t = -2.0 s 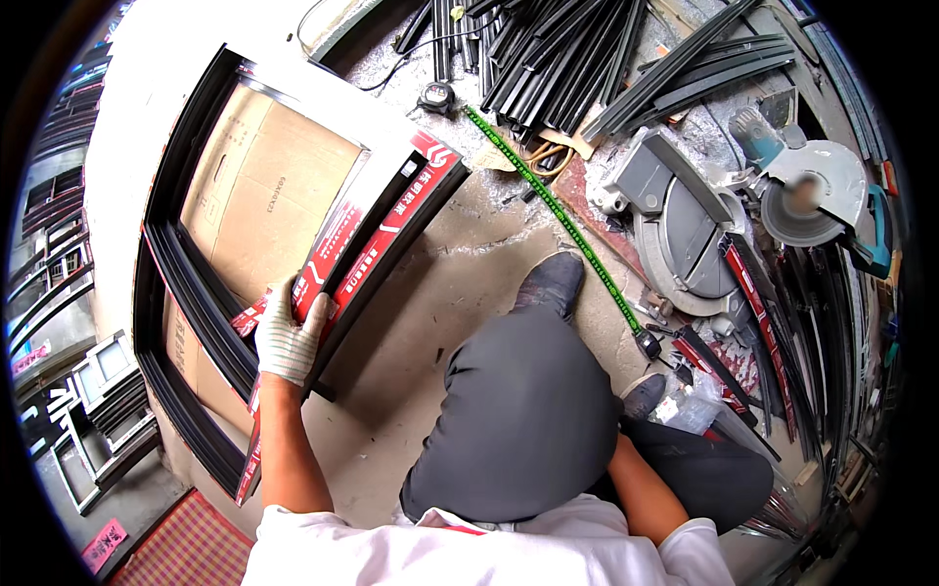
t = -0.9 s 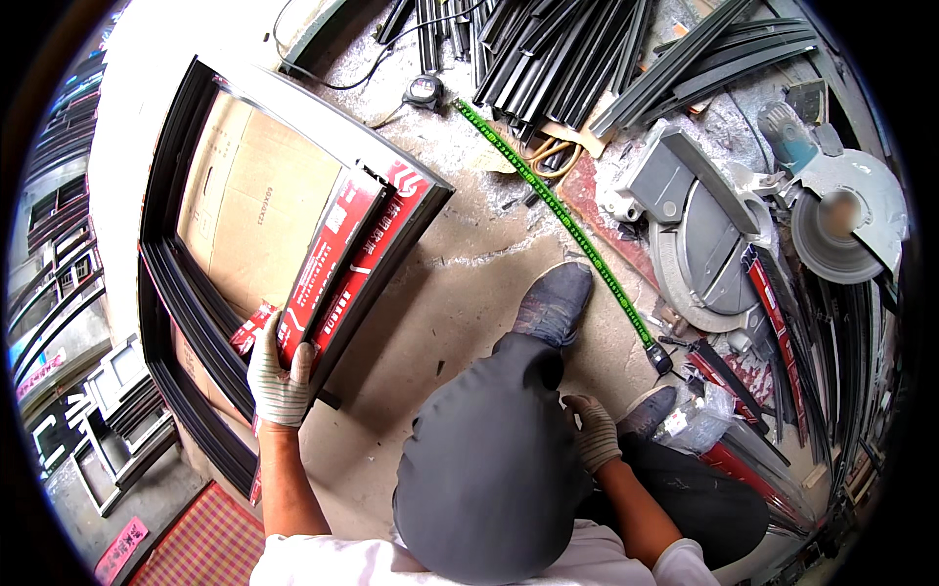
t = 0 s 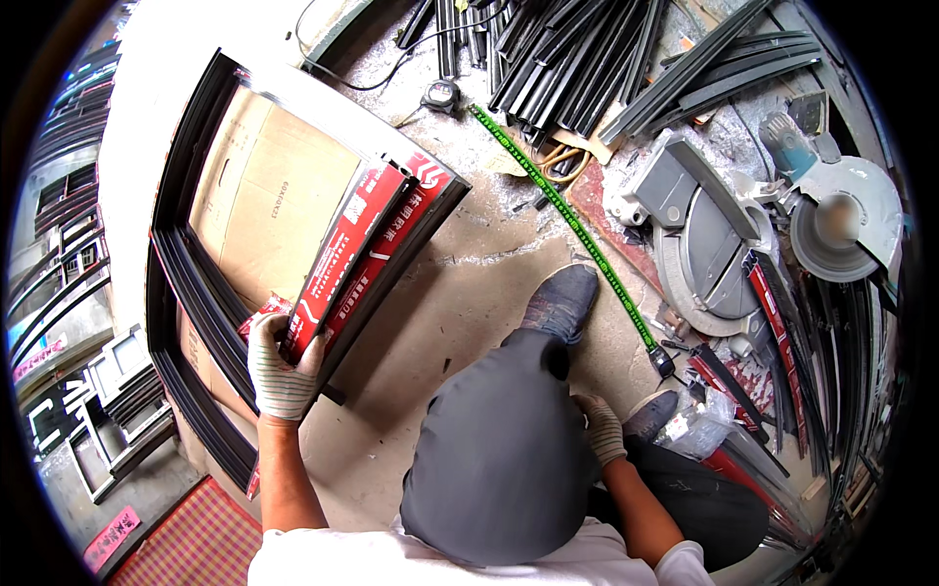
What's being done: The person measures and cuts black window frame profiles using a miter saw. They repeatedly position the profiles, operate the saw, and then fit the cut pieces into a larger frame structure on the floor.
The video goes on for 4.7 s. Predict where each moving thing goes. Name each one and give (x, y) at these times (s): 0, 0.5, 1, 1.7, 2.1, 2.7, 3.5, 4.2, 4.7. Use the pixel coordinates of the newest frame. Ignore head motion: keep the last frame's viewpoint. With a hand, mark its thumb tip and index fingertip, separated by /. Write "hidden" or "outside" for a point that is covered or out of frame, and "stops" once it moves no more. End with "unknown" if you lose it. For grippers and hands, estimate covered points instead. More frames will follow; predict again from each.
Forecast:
black window profile with red label: (305, 318) (248, 296) (265, 267) (289, 253) stops
left hand: (311, 337)/(287, 316) (268, 310)/(236, 307) (273, 284)/(260, 259) (283, 273)/(276, 242) (292, 270)/(281, 236) (297, 263)/(276, 239) (296, 266)/(279, 252) (299, 271)/(277, 256) (296, 264)/(286, 258)
right hand: (575, 411)/(574, 399) (578, 409)/(574, 398) (587, 416)/(580, 399) (604, 417)/(596, 401) (607, 414)/(599, 398) (602, 418)/(594, 404) (585, 417)/(579, 402) stops

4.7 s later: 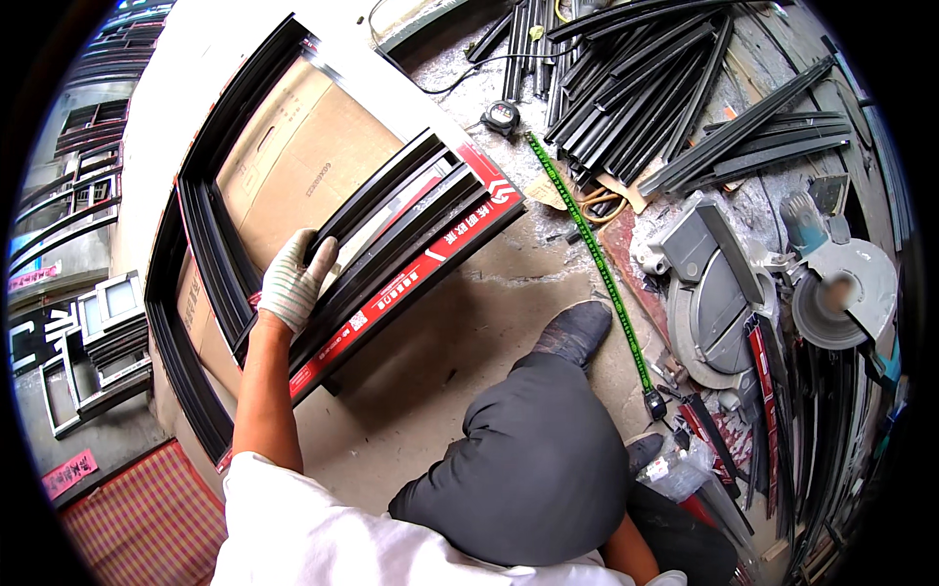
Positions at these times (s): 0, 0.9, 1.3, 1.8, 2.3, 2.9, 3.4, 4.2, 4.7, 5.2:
black window profile with red label: (327, 234) (330, 241) (332, 240) (330, 243) (328, 242) (318, 240) (299, 225) (668, 205) (657, 221) (670, 196)
left hand: (334, 245)/(322, 237) (338, 252)/(329, 249) (339, 251)/(329, 250) (335, 252)/(324, 250) (332, 246)/(324, 248) (325, 253)/(305, 249) (290, 239)/(284, 239) (669, 208)/(675, 200) (651, 242)/(663, 208) (669, 211)/(660, 195)
right hand: (572, 444)/(569, 429) (567, 445)/(570, 428) (568, 443)/(568, 426) (568, 445)/(569, 428) (567, 449)/(571, 431) (572, 444)/(572, 433) (570, 441)/(571, 431) (591, 428)/(594, 419) (602, 429)/(603, 420) (604, 430)/(606, 422)

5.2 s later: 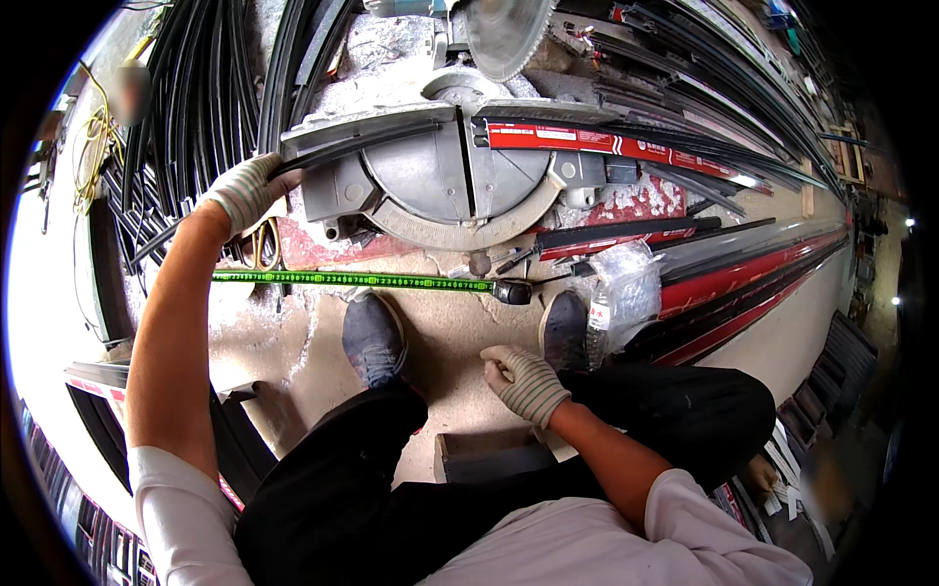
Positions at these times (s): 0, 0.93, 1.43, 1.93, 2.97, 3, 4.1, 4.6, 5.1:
black window profile with red label: (291, 163) (301, 159) (318, 149) (319, 154) stops
miter saw with teal handle: (509, 18) (509, 18) (509, 18) (518, 63) (529, 131) (529, 131) (530, 131) (538, 117) (542, 111)
left hand: (299, 177)/(290, 171) (326, 152)/(296, 158) (327, 150)/(298, 153) (328, 149)/(298, 155) (333, 151)/(297, 151) (333, 151)/(297, 151) (337, 155)/(301, 151) (337, 150)/(307, 150) (340, 148)/(306, 150)
right hand: (490, 369)/(487, 356) (668, 195)/(655, 180) unknown

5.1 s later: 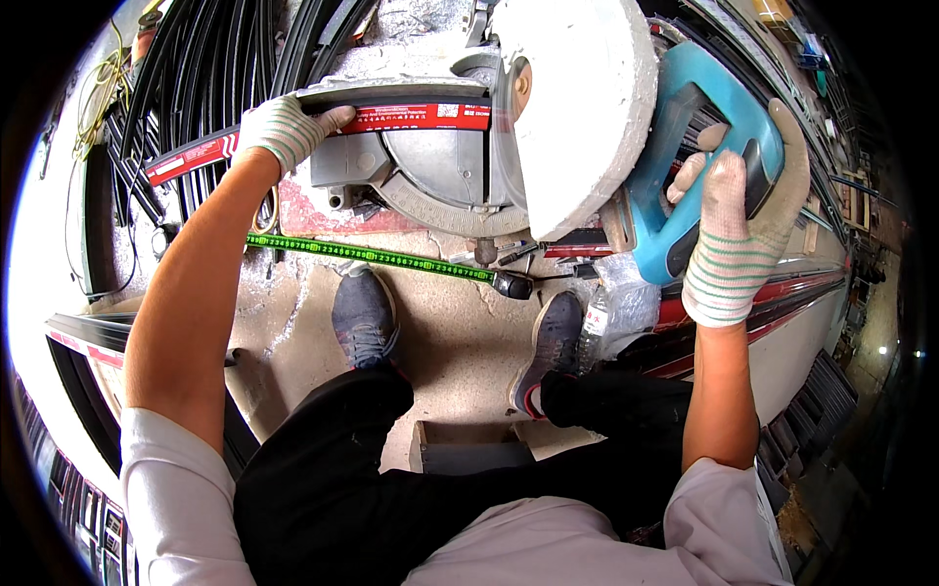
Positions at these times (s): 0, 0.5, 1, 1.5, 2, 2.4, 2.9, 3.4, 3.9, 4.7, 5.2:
black window profile with red label: (326, 120) (324, 121) (324, 120) (325, 121) (324, 120) (323, 121) (323, 121) (324, 120) (322, 121) (149, 197) (136, 441)
miter saw with teal handle: (580, 105) (575, 107) (573, 110) (578, 106) (573, 110) (571, 111) (561, 119) (555, 127) (580, 102) (601, 38) (595, 14)
left hand: (355, 114)/(318, 113) (353, 115)/(314, 114) (352, 115)/(318, 114) (355, 116)/(319, 115) (353, 114)/(321, 112) (352, 115)/(314, 115) (358, 116)/(309, 115) (356, 118)/(316, 111) (353, 115)/(315, 115) (187, 179)/(160, 183) (145, 441)/(141, 447)
right hand: (721, 153)/(767, 109) (713, 158)/(762, 115) (708, 167)/(762, 123) (719, 156)/(765, 111) (709, 166)/(763, 123) (700, 174)/(759, 131) (676, 199)/(744, 156) (646, 223)/(719, 186) (719, 144)/(762, 102) (741, 48)/(740, 24) (728, 12)/outside

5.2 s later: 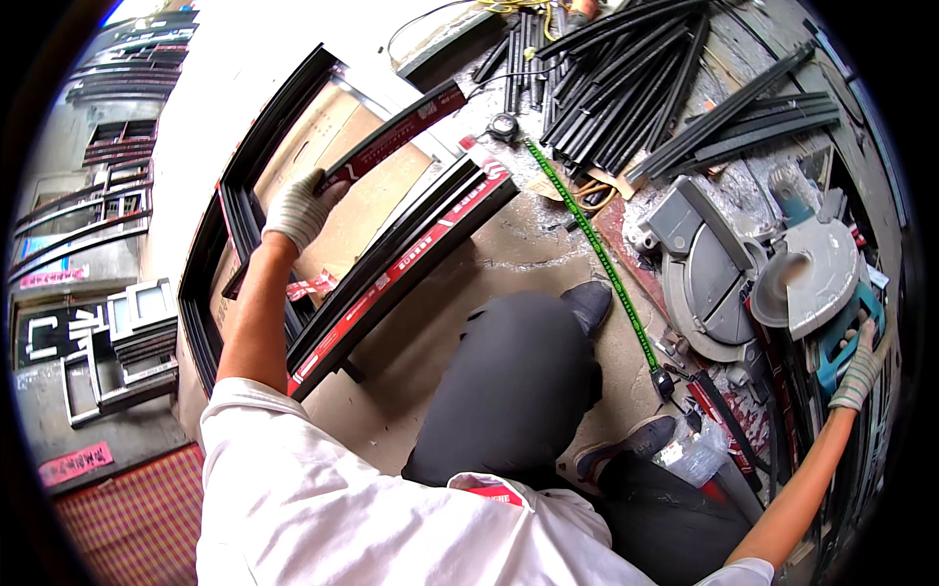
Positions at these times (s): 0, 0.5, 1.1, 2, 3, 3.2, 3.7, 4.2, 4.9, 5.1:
black window profile with red label: (335, 177) (326, 230) (334, 216) (343, 217) (346, 219) (346, 225) (349, 213) stops
left hand: (345, 186)/(329, 185) (335, 233)/(325, 233) (344, 217)/(335, 217) (340, 228)/(336, 212) (359, 225)/(344, 208) (359, 228)/(345, 211) (356, 221)/(342, 205) (378, 253)/(358, 223) (379, 259)/(364, 238) (373, 263)/(359, 241)

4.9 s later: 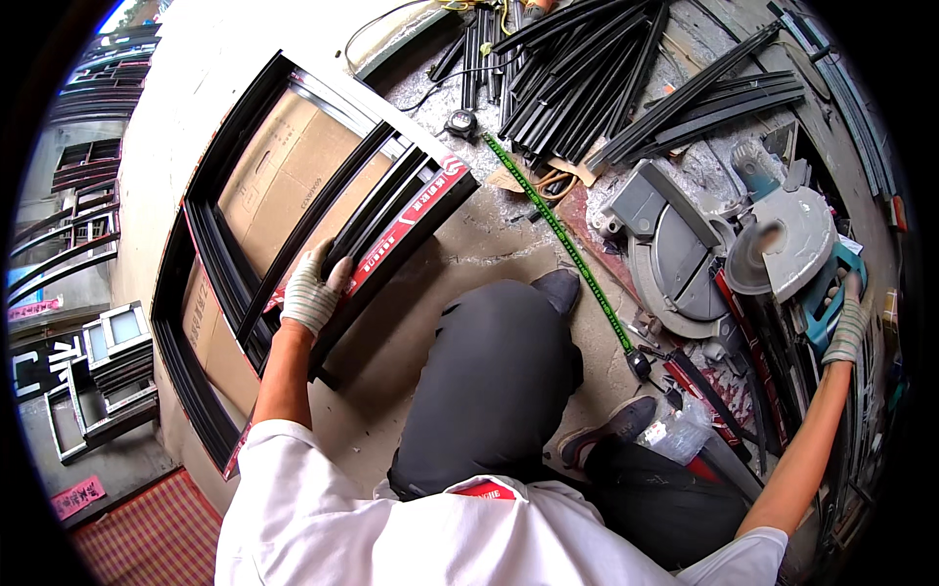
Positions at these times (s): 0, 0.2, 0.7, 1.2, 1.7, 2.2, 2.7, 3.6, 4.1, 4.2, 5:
black window profile with red label: (332, 256) (326, 257) (443, 199) (577, 173) (605, 172) stops
miter saw with teal handle: (788, 242) (785, 241) (786, 245) (777, 248) (781, 263) (768, 274) (763, 278) stops
left hand: (345, 263)/(328, 243) (339, 268)/(324, 246) (459, 223)/(462, 168) (596, 188)/(590, 181) (614, 178)/(603, 174) (626, 179)/(617, 167) stops
right hand: (850, 269)/(857, 260) (848, 268)/(857, 257) (848, 268)/(856, 258) (847, 274)/(857, 258) (849, 280)/(864, 270) (826, 314)/(827, 300) (810, 325)/(833, 317) (806, 326)/(829, 320) (802, 329)/(829, 321) (801, 331)/(827, 323) (794, 334)/(823, 329)

